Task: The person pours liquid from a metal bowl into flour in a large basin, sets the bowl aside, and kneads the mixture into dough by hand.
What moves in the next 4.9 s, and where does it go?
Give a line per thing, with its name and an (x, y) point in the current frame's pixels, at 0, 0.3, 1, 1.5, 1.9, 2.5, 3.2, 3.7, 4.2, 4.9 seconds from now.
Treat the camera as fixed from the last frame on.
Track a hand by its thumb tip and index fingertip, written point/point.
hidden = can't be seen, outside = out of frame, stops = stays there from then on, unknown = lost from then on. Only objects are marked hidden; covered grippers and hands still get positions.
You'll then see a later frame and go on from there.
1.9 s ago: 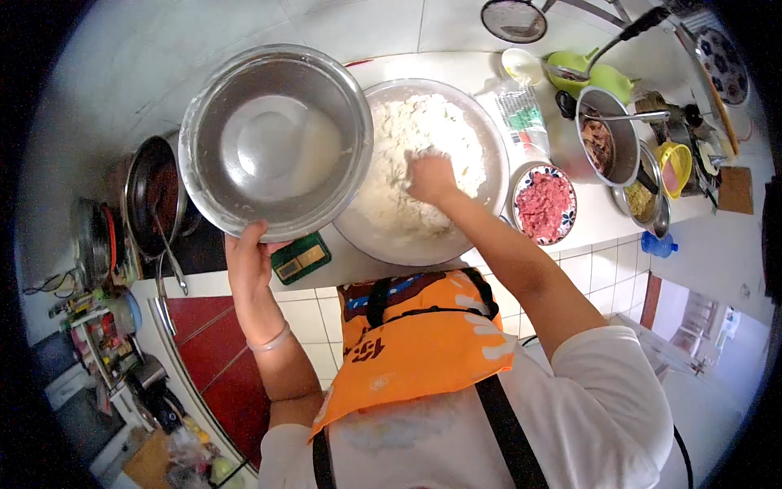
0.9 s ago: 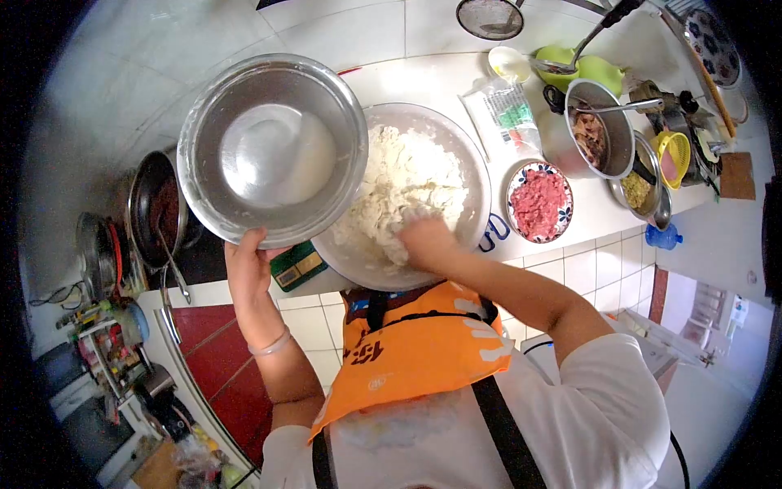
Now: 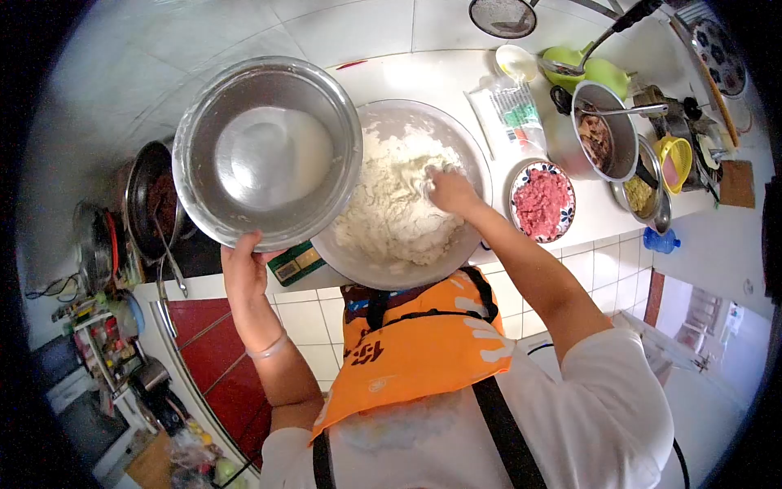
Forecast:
stainless steel bowl: (268, 154) (275, 150) (257, 165) (246, 171) (247, 166) (240, 172) (254, 168) (303, 169) (256, 171) (245, 174)
left hand: (254, 233)/(251, 213) (261, 231)/(255, 210) (249, 246)/(243, 227) (240, 250)/(234, 233) (240, 246)/(234, 228) (237, 252)/(234, 236) (248, 247)/(239, 228) (285, 247)/(272, 224) (250, 255)/(245, 238) (242, 251)/(238, 235)
right hand: (427, 192)/(431, 176) (408, 223)/(407, 207) (396, 156)/(398, 147) (349, 158)/(352, 152) (412, 175)/(418, 166) (381, 191)/(361, 172) (401, 196)/(398, 182) (444, 173)/(442, 169) (402, 153)/(412, 138) (363, 219)/(345, 207)

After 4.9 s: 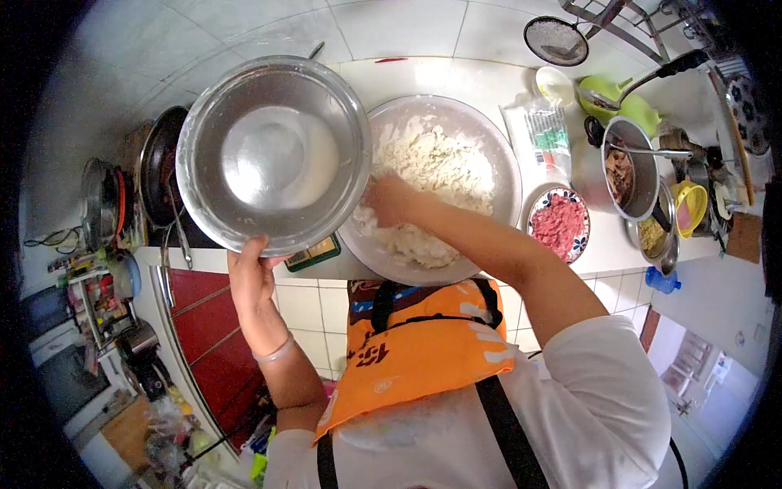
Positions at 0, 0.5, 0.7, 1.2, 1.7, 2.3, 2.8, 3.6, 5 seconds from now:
right hand: (383, 219)/(366, 203) (400, 165)/(397, 144) (392, 210)/(386, 194) (418, 207)/(409, 200) (381, 211)/(383, 197) (414, 189)/(404, 177) (396, 204)/(397, 179) (435, 161)/(429, 135) (446, 192)/(420, 174)

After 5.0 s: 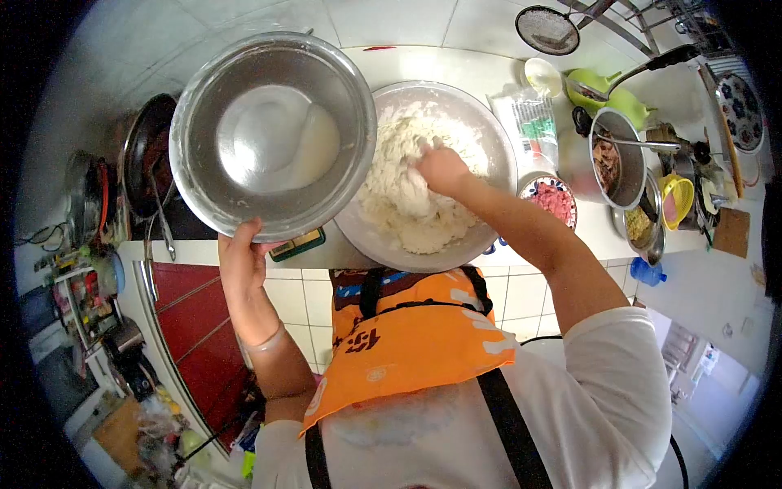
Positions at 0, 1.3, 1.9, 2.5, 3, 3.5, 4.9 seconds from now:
stainless steel bowl: (272, 137) (283, 122) (363, 138) (408, 138) (447, 163) (445, 152) (221, 303)
shaggy flour dough: (419, 181) (423, 177) (439, 189) (449, 197) (436, 198) (447, 202) (413, 183)
left hand: (254, 218)/(249, 202) (260, 208)/(252, 186) (327, 216)/(315, 189) (367, 223)/(334, 172) (370, 247)/(356, 178) (381, 227)/(362, 163) (260, 358)/(252, 341)
right hand: (433, 178)/(406, 160) (435, 221)/(432, 209) (481, 148)/(481, 144) (487, 161)/(485, 151) (480, 170)/(477, 166) (434, 179)/(428, 171) (436, 161)/(428, 153)

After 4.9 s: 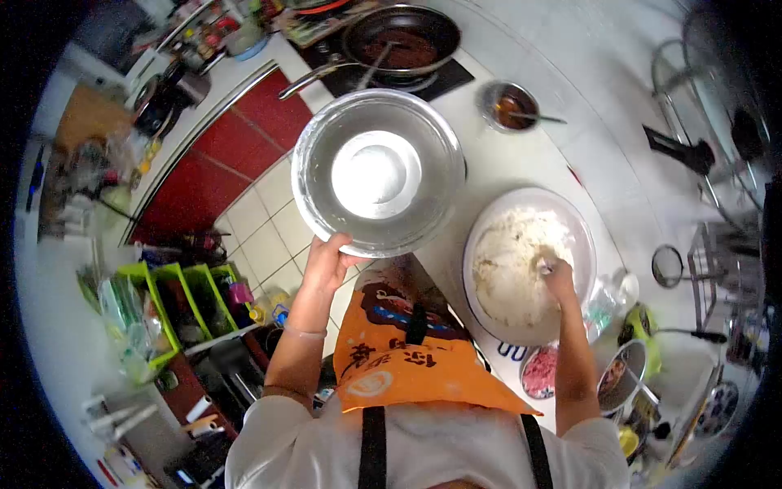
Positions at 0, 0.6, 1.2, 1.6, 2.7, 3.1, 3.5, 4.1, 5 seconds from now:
stainless steel bowl: (378, 172) (208, 135) (404, 67) (555, 132) (575, 156) (574, 177) (561, 174) stops
large white mixing basin: (529, 267) (529, 267) (529, 267) (529, 267) (529, 267) (529, 267) (529, 267) (525, 288) (523, 289)
shaggy flour dough: (522, 267) (521, 264) (524, 261) (529, 267) (530, 282) (531, 283) (529, 283) (515, 285) (524, 284)
left hand: (348, 235)/(348, 218) (215, 173)/(220, 168) (336, 109)/(354, 106) (500, 150)/(507, 145) (534, 160)/(537, 162) (542, 181)/(543, 184) (529, 180)/(529, 183) (512, 227)/(505, 219) (508, 226)/(501, 218)
right hand: (546, 270)/(547, 261) (534, 246)/(543, 254) (550, 285)/(551, 281) (564, 281)/(561, 281) (551, 247)/(550, 240) (534, 298)/(536, 290) (526, 312)/(531, 294) (540, 278)/(545, 287) (544, 309)/(558, 306)

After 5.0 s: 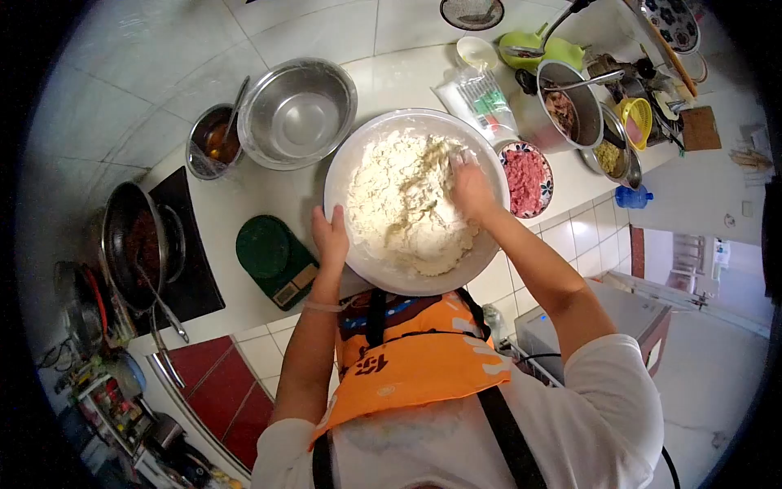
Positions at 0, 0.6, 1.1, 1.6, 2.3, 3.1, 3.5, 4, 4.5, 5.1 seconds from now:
large white mixing basin: (417, 202) (418, 200) (415, 200) (415, 199) (415, 200) (408, 203) (405, 202) stops
left hand: (338, 206)/(327, 207) (338, 204)/(332, 207) (338, 206)/(329, 208) (338, 208)/(329, 210) (338, 206)/(328, 208) (323, 192)/(321, 200) stops
right hand: (449, 188)/(453, 166) (415, 194)/(420, 180) (383, 223)/(381, 196) (416, 198)/(403, 179) (390, 251)/(379, 233) (360, 170)/(367, 154) (339, 225)/(342, 206) (341, 242)/(338, 225) (351, 217)/(355, 208) (349, 236)/(352, 230)

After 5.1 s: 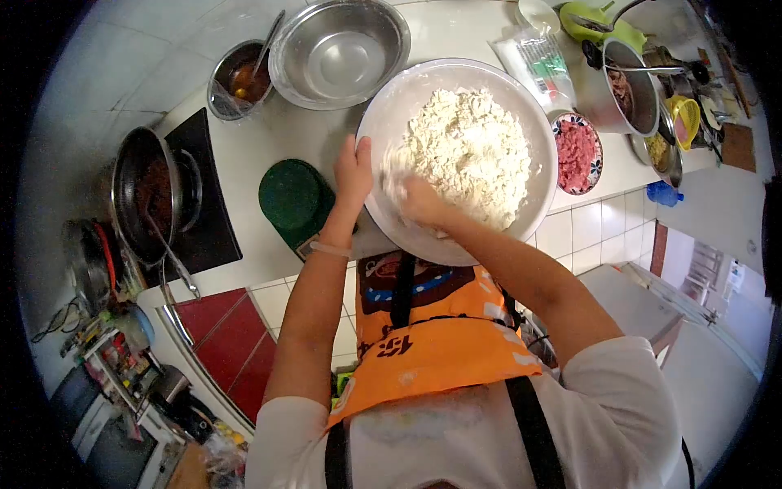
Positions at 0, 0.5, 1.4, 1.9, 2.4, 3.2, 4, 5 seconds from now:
shaggy flour dough: (466, 156) (464, 159) (463, 160) (465, 159) (462, 169) (461, 168) (447, 167) (444, 173)
left hand: (367, 139)/(360, 147) (366, 139)/(360, 148) (365, 139)/(360, 146) (352, 139)/(357, 146) (356, 139)/(358, 145) (365, 139)/(361, 151) (365, 137)/(360, 150) (370, 176)/(361, 184)
right hand: (390, 189)/(392, 182) (395, 207)/(389, 195) (392, 188)/(385, 179) (377, 176)/(374, 155) (425, 126)/(434, 115) (464, 146)/(469, 120) (415, 161)/(425, 141) (493, 102)/(488, 97)

